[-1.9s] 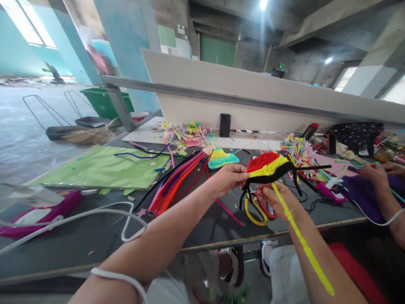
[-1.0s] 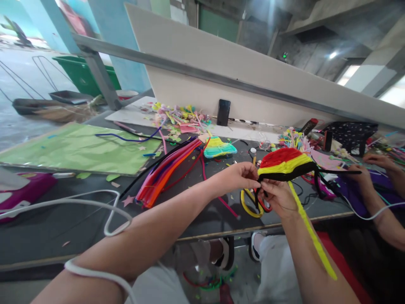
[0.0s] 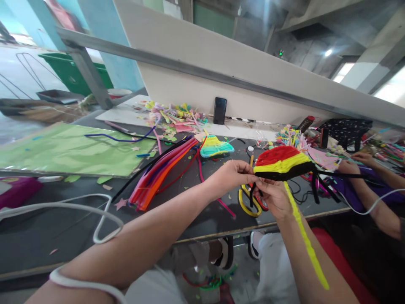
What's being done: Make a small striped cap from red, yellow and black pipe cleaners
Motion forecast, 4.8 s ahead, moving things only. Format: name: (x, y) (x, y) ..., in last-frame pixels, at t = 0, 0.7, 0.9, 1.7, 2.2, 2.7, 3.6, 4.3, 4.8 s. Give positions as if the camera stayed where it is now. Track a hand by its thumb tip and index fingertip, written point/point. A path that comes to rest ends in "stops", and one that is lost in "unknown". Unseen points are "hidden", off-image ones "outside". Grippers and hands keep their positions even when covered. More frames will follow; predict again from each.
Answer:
red, yellow and black pipe cleaner cap: (282, 163) (280, 166) (291, 164) (277, 175) (260, 159) (224, 139) (201, 127) (183, 119) (188, 120)
scissors with red and yellow handles: (250, 198) (250, 198) (250, 198) (250, 198) (250, 198) (250, 198) (255, 187) (241, 200) (240, 203)
blue hot glue gun: hidden hidden hidden hidden hidden (285, 183) (285, 183) (285, 183) (270, 180)
left hand: (262, 180)/(256, 179) (259, 179)/(253, 179) (257, 170)/(256, 174) (257, 192)/(256, 191) (247, 172)/(239, 174) (217, 157)/(215, 158) (201, 144)/(198, 148) (185, 138)/(185, 136) (188, 140)/(187, 138)
right hand: (255, 181)/(258, 181) (255, 180)/(256, 179) (260, 180)/(259, 179) (255, 194)/(253, 195) (266, 178)/(260, 175) (273, 173)/(271, 168) (257, 190)/(251, 176) (249, 210)/(241, 194) (275, 186)/(272, 177)

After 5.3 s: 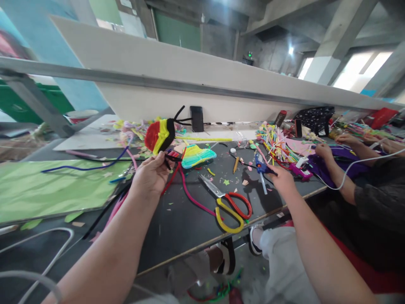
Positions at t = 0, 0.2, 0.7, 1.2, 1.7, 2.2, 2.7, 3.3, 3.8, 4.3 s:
red, yellow and black pipe cleaner cap: (160, 136) (160, 136) (159, 136) (152, 133) (155, 134) (157, 135) (164, 135) (168, 137) (181, 141) (194, 143)
blue hot glue gun: (263, 168) (271, 157) (266, 150) (288, 97) (264, 176) (271, 167) (263, 184) (266, 185) (257, 189) (257, 189)
left hand: (165, 155)/(164, 153) (165, 155)/(163, 154) (162, 157)/(163, 153) (159, 155)/(158, 151) (164, 153)/(160, 154) (163, 155)/(161, 153) (170, 155)/(165, 159) (172, 156)/(167, 159) (183, 161)/(183, 162) (191, 164)/(190, 168)
right hand: (270, 173)/(268, 165) (270, 167)/(270, 160) (263, 155)/(263, 151) (286, 105)/(287, 99) (266, 186)/(265, 179) (276, 174)/(273, 168) (276, 184)/(270, 181) (277, 186)/(270, 181) (249, 178)/(242, 174) (197, 189)/(201, 178)

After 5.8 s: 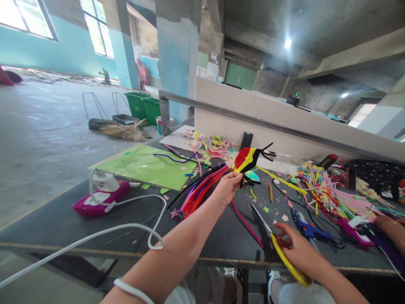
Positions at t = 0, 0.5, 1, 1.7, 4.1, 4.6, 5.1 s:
red, yellow and black pipe cleaner cap: (246, 160) (245, 163) (244, 165) (253, 166) (269, 175) (269, 174) (265, 168)
scissors with red and yellow handles: (278, 247) hidden hidden (276, 218) (287, 233) (282, 236) (335, 252)
left hand: (244, 175)/(241, 177) (243, 175)/(241, 177) (247, 175)/(243, 178) (252, 180)/(247, 184) (259, 190)/(252, 191) (258, 190)/(253, 191) (251, 185)/(247, 185)

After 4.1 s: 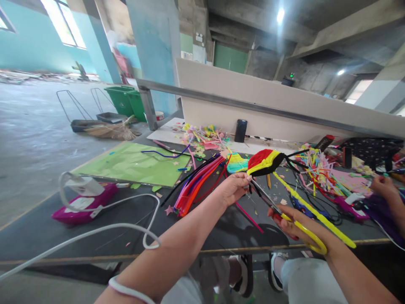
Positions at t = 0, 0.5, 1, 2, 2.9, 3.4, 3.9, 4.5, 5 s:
red, yellow and black pipe cleaner cap: (265, 162) (265, 161) (260, 154) (268, 163) (271, 170) (273, 171) (264, 160) (267, 166) (273, 171)
scissors with red and yellow handles: (286, 219) (282, 222) (335, 232) (318, 219) (327, 231) (326, 231) (334, 228) (354, 245) (349, 242)
left hand: (255, 179)/(248, 180) (253, 179)/(249, 180) (246, 174)/(242, 175) (254, 182)/(253, 182) (256, 187)/(255, 186) (257, 188)/(255, 187) (249, 177)/(247, 177) (252, 179)/(248, 180) (257, 184)/(251, 187)
right hand: (281, 221)/(271, 217) (269, 228)/(273, 225) (320, 229)/(316, 219) (301, 213)/(296, 203) (313, 222)/(302, 218) (310, 219)/(306, 223) (324, 215)/(311, 216) (325, 230)/(322, 231) (323, 225)/(323, 232)

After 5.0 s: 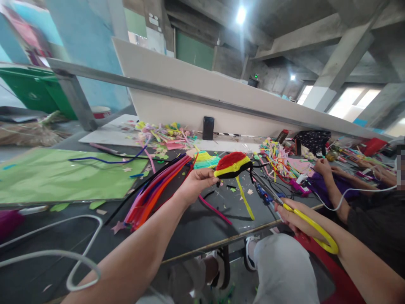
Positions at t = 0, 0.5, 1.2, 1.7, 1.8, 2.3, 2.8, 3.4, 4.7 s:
red, yellow and black pipe cleaner cap: (233, 165) (236, 167) (232, 164) (209, 146) (211, 149) (235, 175) (237, 182) (239, 185) (236, 191)
scissors with red and yellow handles: (291, 214) (290, 212) (284, 206) (268, 194) (250, 197) (242, 206) stops
left hand: (219, 180)/(213, 184) (221, 183)/(215, 187) (218, 178)/(213, 181) (199, 166)/(198, 167) (201, 167)/(201, 169) (216, 184)/(217, 185) (220, 189)/(219, 190) (222, 185)/(221, 193) (223, 200)/(221, 204)
right hand: (274, 205)/(276, 211) (271, 205)/(281, 215) (269, 205)/(282, 211) (255, 195)/(260, 190) (245, 198)/(247, 189) (253, 172)/(242, 176) (256, 190)/(254, 191) (253, 193)/(252, 196) (253, 197)/(252, 199)

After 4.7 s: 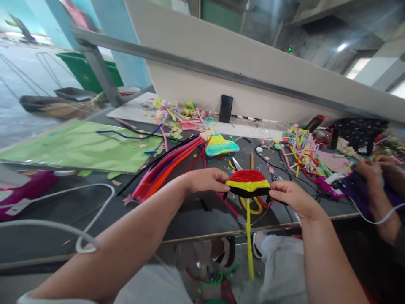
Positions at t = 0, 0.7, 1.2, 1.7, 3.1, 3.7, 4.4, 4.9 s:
left hand: (231, 192)/(229, 195) (231, 191)/(222, 192) (232, 188)/(224, 190) (232, 182)/(226, 184) (230, 190)/(225, 194) (228, 183)/(219, 185) (231, 179)/(219, 182) (233, 176)/(224, 183)
right hand: (269, 193)/(266, 195) (267, 194)/(268, 197) (265, 188)/(264, 192) (265, 192)/(260, 177) (264, 191)/(260, 186) (262, 188)/(260, 183) (261, 189)/(256, 185) (265, 187)/(261, 183)

